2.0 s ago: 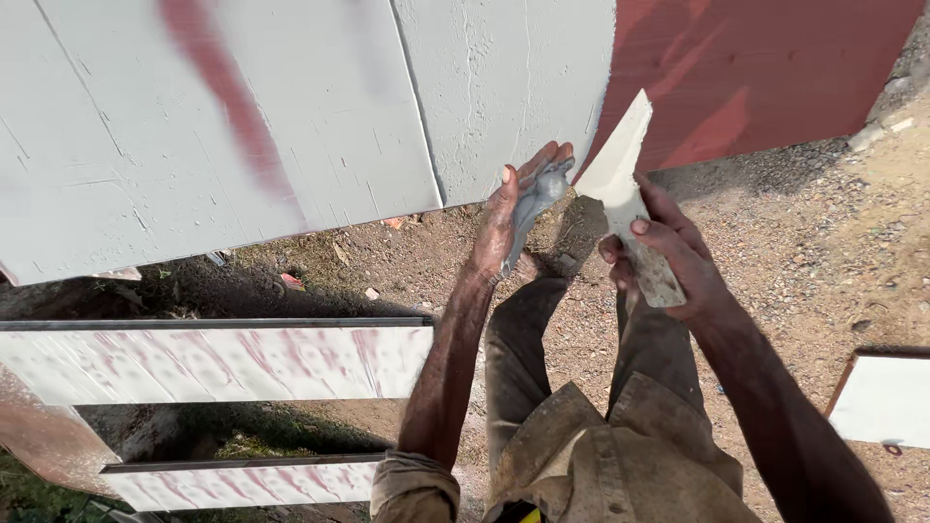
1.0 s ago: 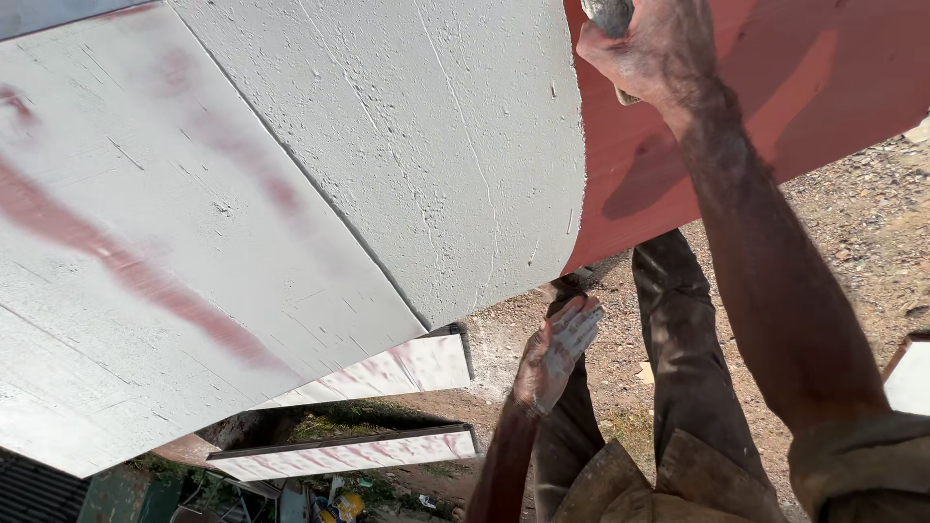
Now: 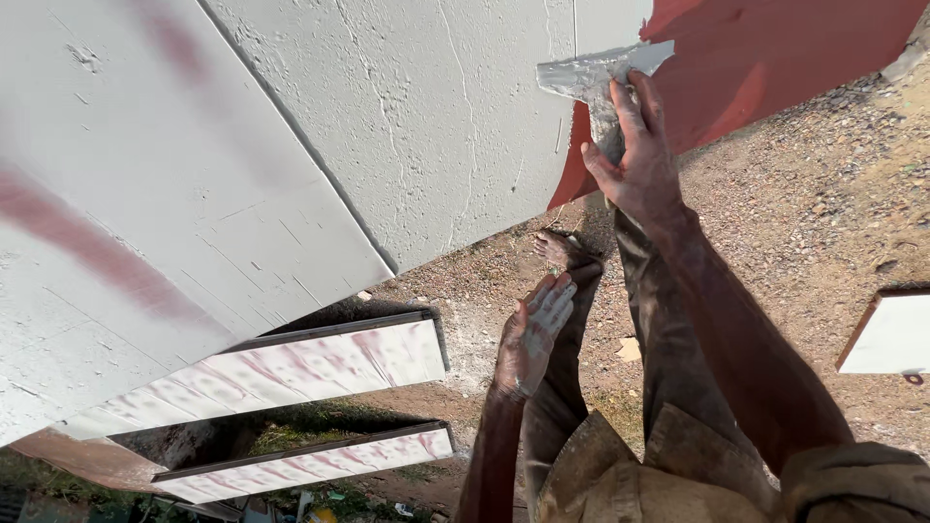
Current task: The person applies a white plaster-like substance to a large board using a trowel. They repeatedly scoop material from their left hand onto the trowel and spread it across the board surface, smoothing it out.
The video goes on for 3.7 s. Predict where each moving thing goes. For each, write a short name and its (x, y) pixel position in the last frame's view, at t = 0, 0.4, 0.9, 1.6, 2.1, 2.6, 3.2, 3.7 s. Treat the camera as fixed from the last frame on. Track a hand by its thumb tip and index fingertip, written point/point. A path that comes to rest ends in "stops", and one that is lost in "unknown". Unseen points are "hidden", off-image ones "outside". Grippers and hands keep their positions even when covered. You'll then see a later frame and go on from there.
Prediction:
plaster-coated putty knife: (606, 99) (539, 237) (504, 376) outside outside (390, 177) (472, 335) outside
left hand: (519, 305)/(551, 275) (455, 349)/(473, 308) (445, 296)/(491, 256) (418, 376)/(462, 330) (430, 384)/(474, 340) (434, 387)/(478, 348) (428, 413)/(462, 370) (401, 369)/(441, 339)
right hand: (583, 148)/(619, 79) (517, 270)/(549, 235) (517, 424)/(506, 376) outside outside unknown

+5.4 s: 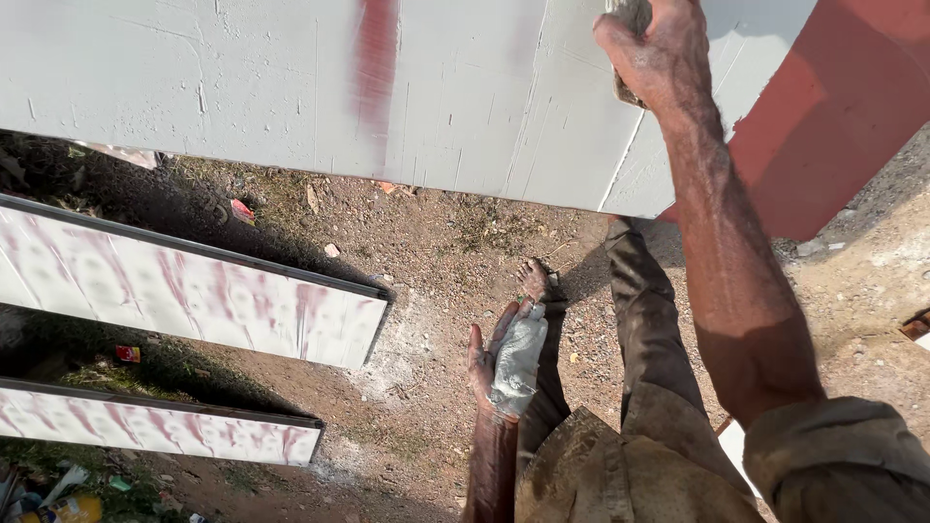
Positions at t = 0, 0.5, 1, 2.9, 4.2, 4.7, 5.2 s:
plaster-coated putty knife: (628, 9) (597, 364) (639, 357) (811, 64) (680, 303) (836, 197) outside
left hand: (468, 326)/(517, 303) (438, 328)/(483, 308) (510, 312)/(567, 260) (679, 284)/(667, 279) (598, 238)/(649, 208) (668, 145)/(728, 132) (630, 212)/(674, 203)
right hand: (606, 24)/outside (625, 395)/(589, 346) (646, 416)/(648, 358) (788, 89)/(811, 57) (679, 353)/(693, 298) (889, 228)/(828, 190) (882, 50)/outside

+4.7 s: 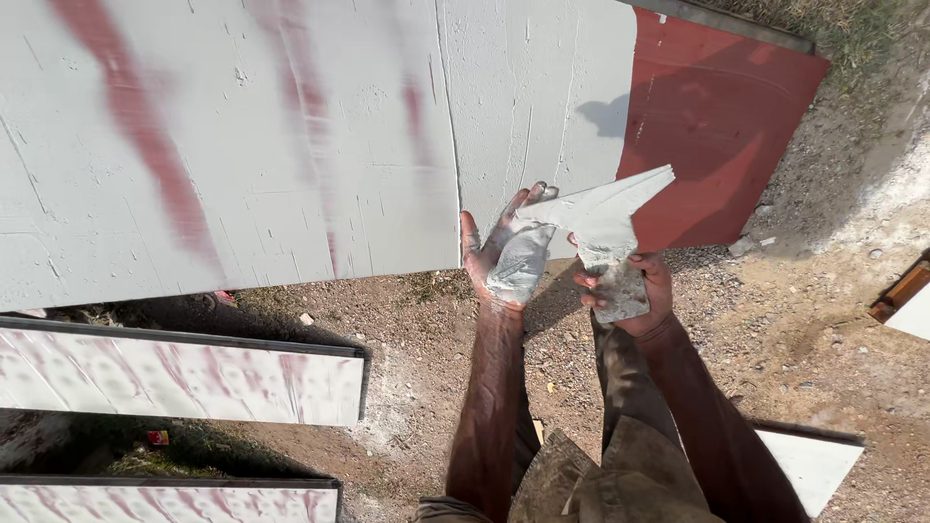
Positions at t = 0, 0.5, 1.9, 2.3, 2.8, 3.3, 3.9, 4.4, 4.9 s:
plaster-coated putty knife: (604, 232) (640, 40) (598, 204) (479, 44) (476, 43) (491, 88) (525, 318) (570, 321) (673, 263)
left hand: (451, 213)/(518, 187) (459, 266)/(515, 247) (389, 295)/(447, 261) (449, 358)/(497, 334) (457, 351)/(503, 337) (447, 358)/(492, 344) (440, 343)/(452, 312) (510, 257)/(562, 223) (556, 216)/(645, 205)
right hand: (646, 255)/(601, 226) (668, 81)/(656, 36) (627, 219)/(592, 203) (471, 62)/(485, 19) (457, 39)/(477, 44) (476, 94)/(486, 77) (526, 343)/(523, 305) (600, 377)/(585, 322) (687, 308)/(669, 252)

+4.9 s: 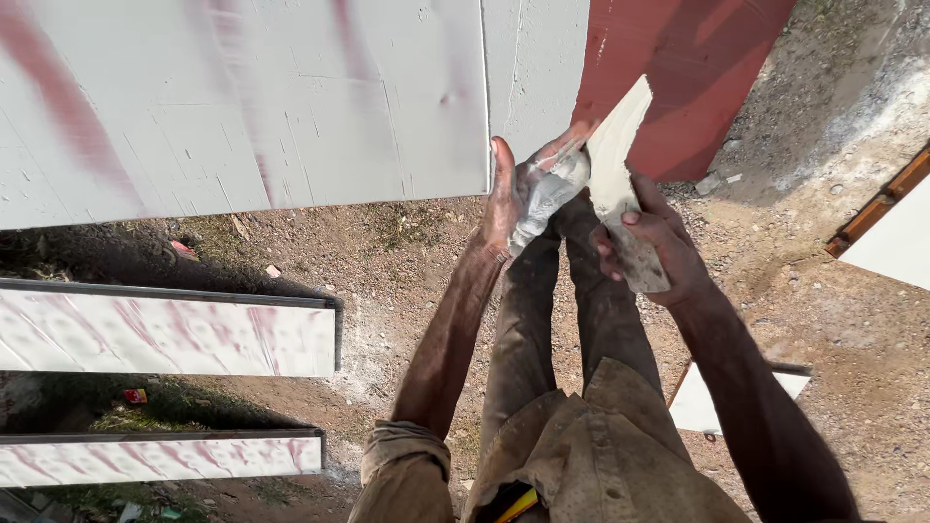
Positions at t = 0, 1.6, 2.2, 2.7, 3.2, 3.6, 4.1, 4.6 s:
plaster-coated putty knife: (618, 186) (616, 35) (570, 180) (559, 234) (576, 235) outside outside (517, 21)
left hand: (490, 129)/(588, 121) (535, 228)/(555, 228) (501, 266)/(511, 253) (510, 221)/(539, 219) (460, 179)/(505, 151) (463, 229)/(499, 218) (469, 247)/(501, 239) (466, 254)/(499, 247)
right hand: (628, 231)/(615, 176) (606, 43)/(613, 30) (554, 208)/(576, 175) (555, 268)/(567, 228) (577, 260)/(578, 217) (518, 8)/outside outside/(512, 2) (513, 52)/(522, 27)

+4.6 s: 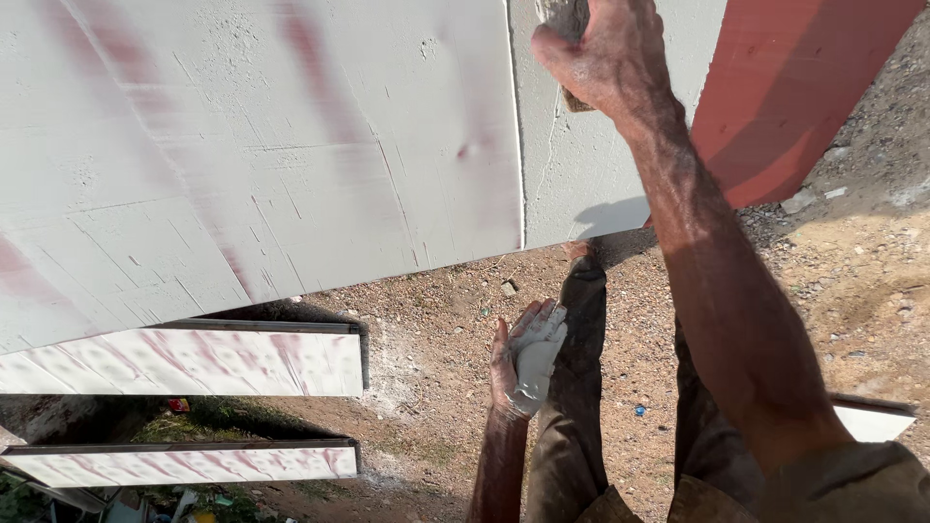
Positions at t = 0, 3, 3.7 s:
plaster-coated putty knife: (564, 15) (748, 70) (665, 223)
left hand: (497, 322)/(539, 302) (612, 265)/(656, 247) (575, 269)/(620, 244)
right hand: (559, 60)/(572, 23) (734, 47)/(749, 14) (636, 251)/(671, 223)

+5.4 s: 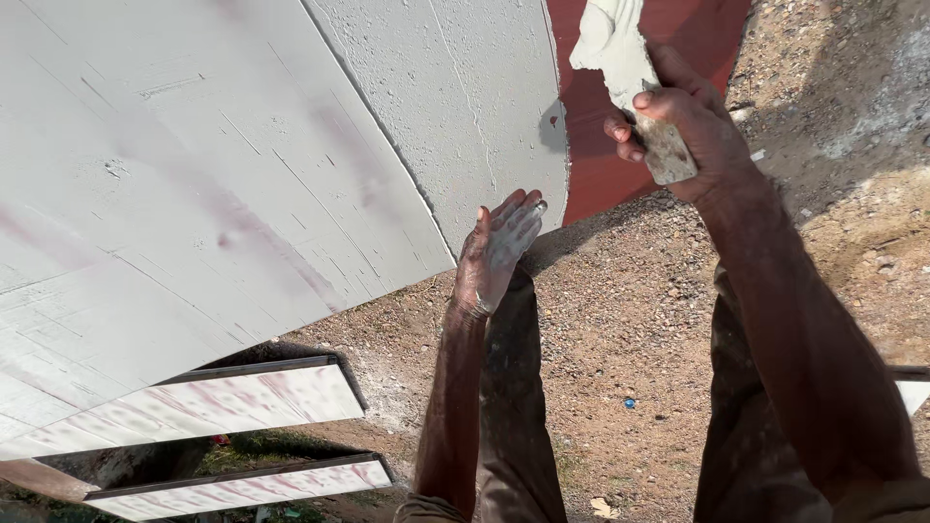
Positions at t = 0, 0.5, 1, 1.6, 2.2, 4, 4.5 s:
plaster-coated putty knife: (629, 70) (611, 63) (598, 59) (573, 226) (556, 332) (413, 82) (529, 322)
left hand: (480, 210)/(527, 194) (518, 310)/(561, 282) (520, 290)/(560, 277) (478, 321)/(499, 297) (509, 275)/(548, 251) (445, 347)/(489, 320) (435, 381)/(460, 342)

